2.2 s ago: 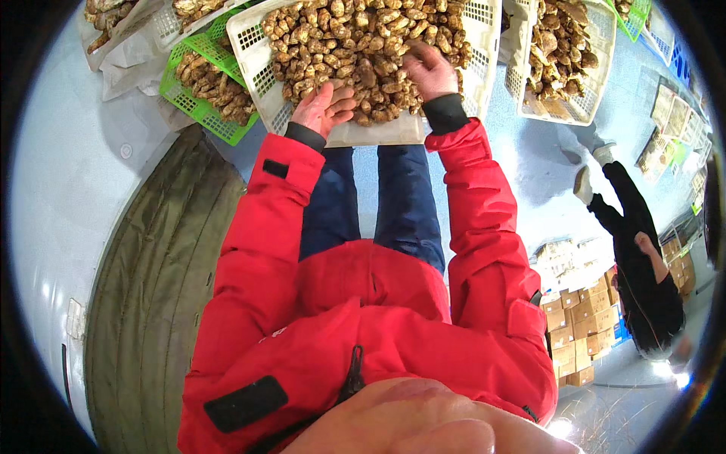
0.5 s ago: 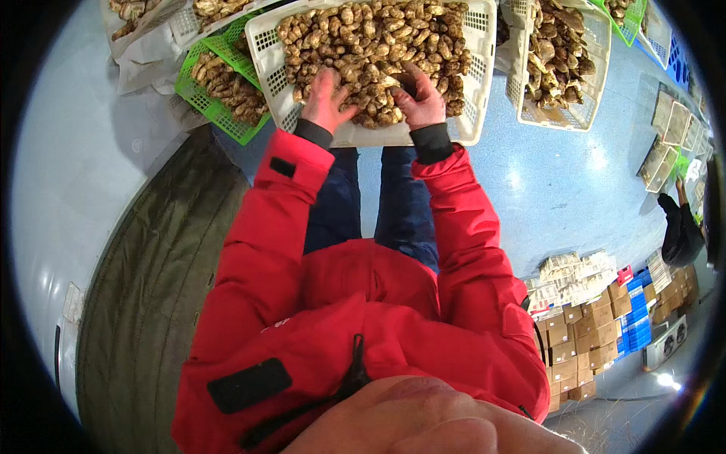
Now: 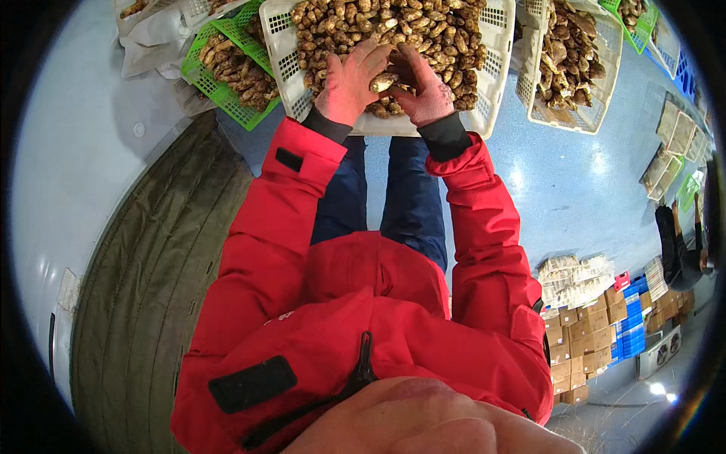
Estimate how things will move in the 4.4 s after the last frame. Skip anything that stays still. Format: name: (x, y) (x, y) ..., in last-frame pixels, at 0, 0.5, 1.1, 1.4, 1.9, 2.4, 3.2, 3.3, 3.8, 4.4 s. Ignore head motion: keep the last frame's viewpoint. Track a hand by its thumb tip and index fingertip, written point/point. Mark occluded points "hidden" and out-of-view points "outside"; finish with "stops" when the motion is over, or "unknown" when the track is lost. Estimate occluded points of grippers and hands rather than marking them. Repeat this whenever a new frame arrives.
handful of brown mushrooms: (383, 82) (375, 89) (373, 89) (373, 85) (365, 100) (359, 93) (298, 103) (291, 108) (273, 118) (279, 139)
left hand: (327, 55)/(376, 41) (364, 92)/(363, 61) (333, 73)/(360, 52) (338, 71)/(356, 55) (378, 100)/(379, 105) (369, 93)/(364, 89) (282, 100)/(298, 88) (275, 104)/(291, 95) (259, 114)/(269, 105) (278, 135)/(280, 125)
right hand: (393, 90)/(402, 47) (386, 87)/(385, 71) (383, 88)/(380, 70) (375, 93)/(380, 73) (449, 82)/(464, 72) (403, 69)/(401, 51) (370, 58)/(373, 40) (396, 44)/(398, 25) (367, 72)/(368, 68) (372, 73)/(365, 66)

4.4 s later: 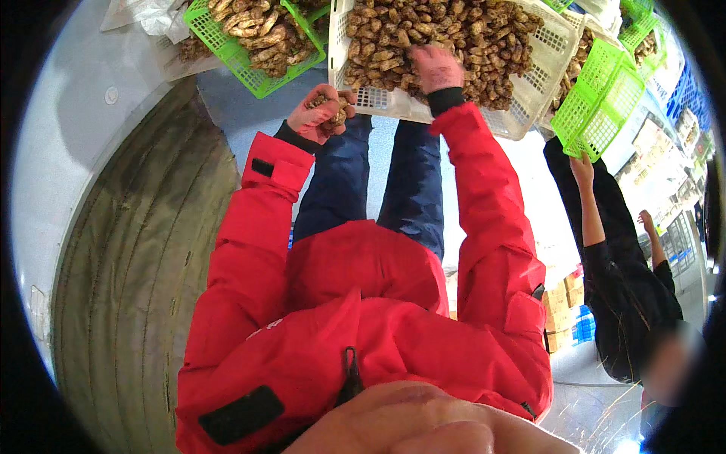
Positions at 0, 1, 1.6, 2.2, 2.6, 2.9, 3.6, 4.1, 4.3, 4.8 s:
green plastic basket: (599, 100) (599, 100) (599, 100) (599, 100) (599, 100) (599, 100) (606, 191) (518, 114) (411, 69) (241, 37)
handful of brown mushrooms: (330, 111) (360, 114) (356, 107) (355, 97) (360, 95) (377, 82) (411, 118) (448, 74) outside outside
brown mushroom: hidden (433, 56) (413, 67) (380, 82) (426, 93) (448, 110) hidden hidden hidden hidden
left hand: (330, 107)/(332, 95) (360, 92)/(367, 96) (354, 91)/(362, 87) (366, 86)/(367, 72) (361, 81)/(370, 69) (373, 79)/(396, 68) (414, 121)/(442, 111) (490, 114)/(485, 74) (324, 96)/(286, 63) (208, 100)/(204, 94)
right hand: (427, 58)/(421, 48) (449, 58)/(449, 45) (423, 63)/(409, 52) (378, 106)/(380, 73) (423, 97)/(422, 80) (454, 117)/(446, 105) (554, 129)/(572, 132) (423, 132)/(419, 120) (362, 132)/(361, 126) (487, 39)/(519, 30)

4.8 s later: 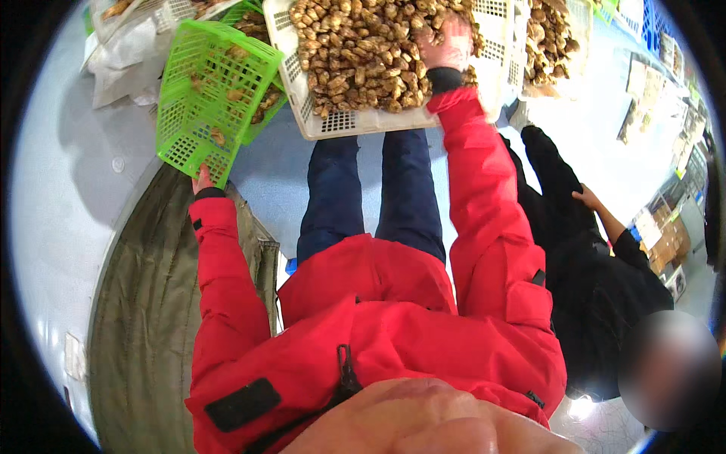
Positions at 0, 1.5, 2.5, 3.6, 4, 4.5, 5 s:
green plastic basket: (213, 100) (190, 83) stops
brown mushroom: hidden hidden hidden hidden hidden (357, 89) (300, 93)
left hand: (200, 161)/(197, 156) (350, 78)/(354, 73) (328, 74)/(339, 74) (364, 82)/(364, 78) (371, 84)/(373, 83) (362, 84)/(360, 82) (190, 118)/(206, 104)
right hand: (419, 30)/(444, 10) (383, 30)/(385, 23) (427, 29)/(428, 21) (409, 43)/(405, 33) (429, 24)/(435, 14) (406, 61)/(405, 45) (374, 28)/(374, 15)

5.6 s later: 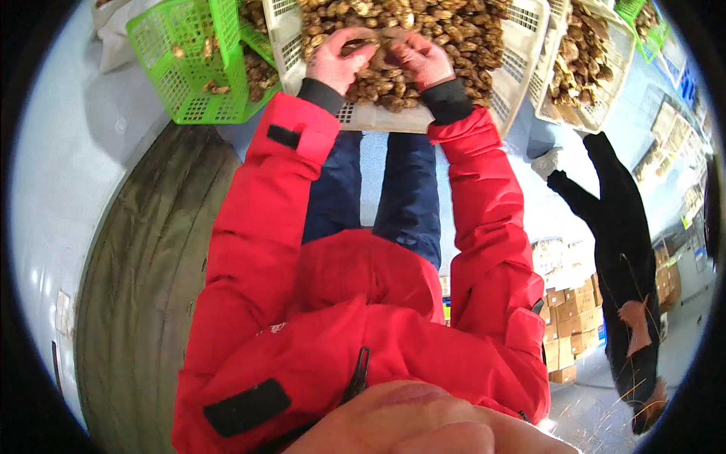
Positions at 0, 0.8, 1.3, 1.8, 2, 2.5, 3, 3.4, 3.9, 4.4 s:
brown mushroom: (387, 37) (353, 92) (360, 90) (184, 78) (198, 59) hidden hidden hidden hidden hidden
brown mushroom: hidden hidden hidden hidden hidden (336, 94) (307, 95) (240, 98) hidden hidden
left hand: (369, 53)/(368, 34) (310, 82)/(335, 61) (311, 75)/(344, 54) (171, 95)/(165, 82) (241, 76)/(245, 61) (344, 99)/(347, 93) (301, 90)/(313, 84) (235, 92)/(244, 87) (309, 99)/(331, 66) (313, 82)/(352, 60)
right hand: (397, 46)/(387, 34) (358, 94)/(356, 77) (392, 80)/(366, 72) (462, 102)/(468, 88) (470, 97)/(477, 88) (389, 79)/(390, 67) (456, 81)/(459, 77) (426, 73)/(429, 64) (382, 94)/(385, 73) (373, 100)/(371, 77)

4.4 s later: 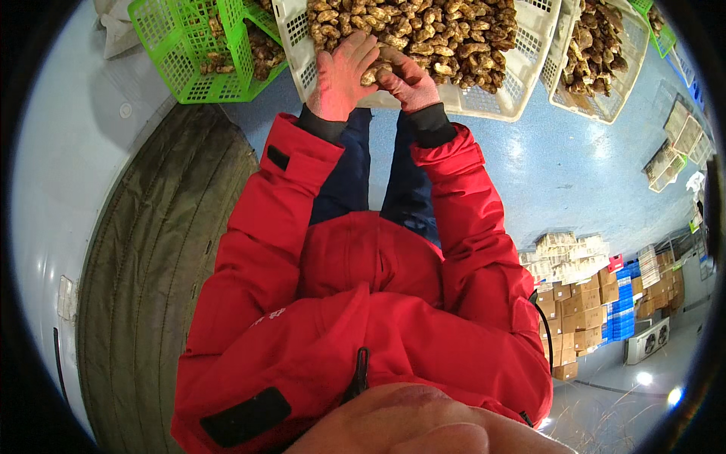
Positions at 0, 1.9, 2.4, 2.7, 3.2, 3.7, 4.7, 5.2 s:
brown mushroom: hidden (464, 51) (352, 46) (374, 62) (371, 70) hidden hidden hidden
brown mushroom: hidden hidden hidden hidden hidden hidden (446, 53) (382, 64)
left hand: (320, 52)/(361, 33) (326, 48)/(337, 40) (342, 38)/(356, 44) (371, 52)/(383, 54) (365, 52)/(369, 59) (384, 57)/(387, 54) (423, 64)/(425, 48) (382, 64)/(386, 57)
right hand: (383, 75)/(382, 52) (445, 52)/(454, 42) (463, 13)/(467, 3) (398, 70)/(398, 51) (460, 56)/(466, 49) (464, 35)/(464, 22) (460, 63)/(452, 45) (433, 60)/(435, 52)

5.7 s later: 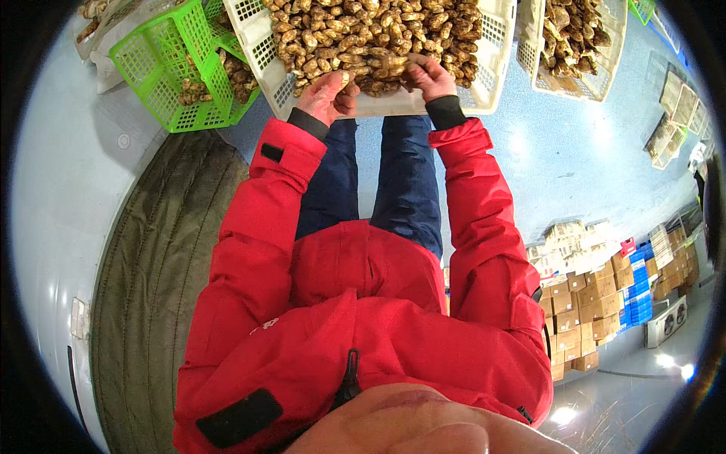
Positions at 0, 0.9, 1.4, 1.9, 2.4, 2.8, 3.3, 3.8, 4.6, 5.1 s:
brown mushroom: (344, 81) (228, 86) hidden hidden hidden hidden hidden hidden hidden hidden
handful of brown mushrooms: hidden hidden (316, 62) (340, 64) (334, 68) (312, 65) (322, 71) (313, 66) (243, 128) (238, 131)
brown mushroom: hidden hidden hidden hidden hidden hidden (359, 14) (347, 32) (241, 94) (233, 100)
left hand: (334, 75)/(351, 77) (204, 94)/(236, 80) (320, 65)/(319, 51) (337, 54)/(344, 48) (318, 50)/(337, 48) (304, 49)/(315, 44) (315, 54)/(322, 50) (268, 47)/(309, 40) (229, 119)/(236, 113) (223, 122)/(229, 113)
right hand: (412, 66)/(408, 58) (408, 22)/(411, 11) (352, 34)/(358, 20) (406, 7)/outside (366, 45)/(372, 33) (421, 13)/outside (368, 17)/outside (356, 32)/(340, 18) (241, 84)/(233, 78) (232, 81)/(221, 88)

